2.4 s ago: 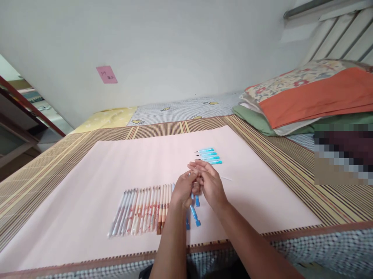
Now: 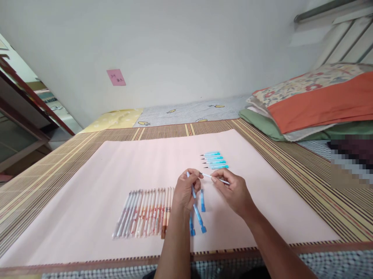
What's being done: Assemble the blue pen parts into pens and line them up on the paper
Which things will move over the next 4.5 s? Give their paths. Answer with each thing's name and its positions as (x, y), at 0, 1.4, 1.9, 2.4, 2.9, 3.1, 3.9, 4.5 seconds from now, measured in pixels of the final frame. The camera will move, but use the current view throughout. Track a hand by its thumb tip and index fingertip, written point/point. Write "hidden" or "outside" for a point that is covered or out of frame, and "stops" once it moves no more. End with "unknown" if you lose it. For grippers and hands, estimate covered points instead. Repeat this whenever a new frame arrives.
light blue pen front barrel: (191, 184) (174, 182) (181, 181) (200, 177) (212, 185) (206, 183) (184, 173) (185, 172)
white pen refill: (214, 178) (191, 188) (196, 188) hidden hidden hidden (186, 164) (188, 164)
blue pen rear half with square top: (203, 201) (203, 201) (203, 201) (203, 201) (203, 201) (204, 199) (207, 193) (221, 191)
left hand: (201, 172)/(198, 176) (165, 171)/(167, 171) (168, 170)/(174, 168) (194, 166)/(202, 167) (215, 187)/(212, 194) (219, 192)/(217, 198) (191, 168)/(194, 176) (192, 168)/(195, 176)
right hand: (213, 178)/(212, 180) (197, 190)/(196, 193) (196, 187)/(194, 189) (208, 172)/(206, 176) (208, 174)/(213, 182) (203, 171)/(205, 177) (209, 195)/(210, 197) (222, 187)/(221, 194)

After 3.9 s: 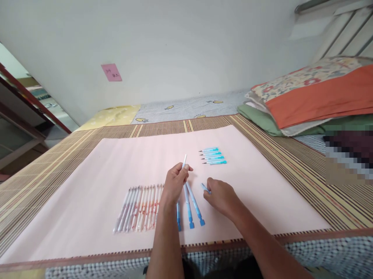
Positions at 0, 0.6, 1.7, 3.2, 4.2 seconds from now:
light blue pen front barrel: (182, 169) (184, 168) (190, 169) (202, 178) (197, 174)
white pen refill: (185, 160) (186, 160) (190, 160) (209, 172) (200, 165)
blue pen rear half with square top: (206, 188) (219, 186) (196, 171) (210, 177) (203, 176)
left hand: (190, 164)/(192, 171) (191, 164)/(194, 172) (200, 166)/(202, 168) (212, 181)/(215, 182) (210, 173)/(207, 181)
right hand: (208, 190)/(209, 192) (220, 182)/(219, 189) (221, 184)/(218, 188) (216, 171)/(215, 170) (206, 170)/(201, 169)

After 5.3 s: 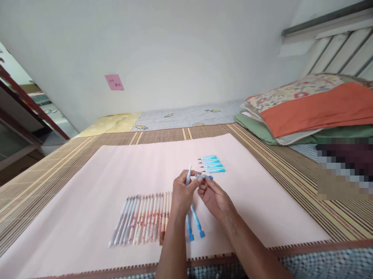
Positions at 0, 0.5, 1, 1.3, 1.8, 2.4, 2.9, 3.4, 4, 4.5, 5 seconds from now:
light blue pen front barrel: (188, 179) (196, 176) (199, 182) (197, 183) (200, 183) (202, 182) (201, 183) (200, 184) (201, 182) (201, 181) (195, 177)
white pen refill: (190, 170) (200, 170) (205, 178) hidden hidden hidden hidden hidden hidden hidden hidden
blue pen rear half with square top: (205, 177) (217, 171) (219, 171) (214, 175) (217, 175) (220, 172) (215, 171) (213, 171) (213, 171) (213, 170) (218, 171)
left hand: (202, 176)/(201, 175) (197, 173)/(204, 176) (202, 180)/(206, 183) (201, 184)/(203, 184) (204, 181)/(205, 185) (206, 183)/(208, 182) (206, 181)/(205, 180) (207, 180)/(203, 181) (205, 182)/(202, 169) (204, 182)/(201, 164) (202, 177)/(198, 177)
right hand: (205, 177)/(204, 177) (216, 168)/(215, 170) (216, 169)/(214, 172) (211, 174)/(208, 175) (208, 175)/(207, 180) (206, 174)/(211, 182) (205, 175)/(207, 180) (205, 177)/(206, 181) (205, 176)/(202, 177) (203, 176)/(205, 186) (210, 173)/(207, 175)

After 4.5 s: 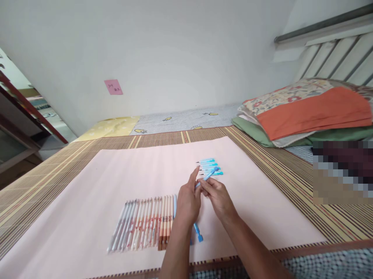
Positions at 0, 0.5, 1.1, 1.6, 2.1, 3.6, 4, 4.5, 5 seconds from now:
light blue pen front barrel: (199, 184) (193, 181) (196, 182) (183, 178) (183, 178) (186, 202) (188, 205) stops
blue pen rear half with square top: (210, 174) (216, 174) (217, 178) (210, 176) (211, 181) hidden hidden (194, 216) (194, 216)
blue pen with square top: (189, 230) (189, 230) (189, 230) (189, 230) (189, 230) (189, 230) (189, 230) (179, 227) (179, 222)
left hand: (202, 185)/(199, 167) (200, 181)/(196, 180) (203, 182)/(200, 181) (186, 175)/(185, 179) (187, 176)/(186, 179) (153, 176)/(154, 176) (154, 177)/(154, 176) (155, 177)/(155, 176) (158, 177)/(157, 176)
right hand: (201, 179)/(203, 189) (207, 176)/(205, 178) (207, 175)/(211, 185) (225, 169)/(205, 173) (225, 172)/(201, 177) (185, 220)/(182, 204) (192, 222)/(187, 224) (185, 250)/(185, 245) (182, 247)/(183, 245)

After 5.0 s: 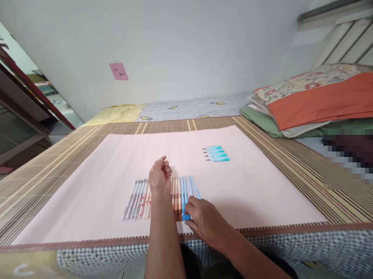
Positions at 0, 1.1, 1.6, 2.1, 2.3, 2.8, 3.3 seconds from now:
blue pen rear half with square top: (199, 195) (199, 195) (204, 207) (201, 207) (197, 208) (194, 208) (193, 207)
right hand: (187, 221)/(188, 219) (194, 217)/(192, 217) (204, 214)/(198, 210) (209, 218)/(206, 216) (204, 219)/(201, 218) (197, 219)/(195, 220) (196, 220)/(197, 221)

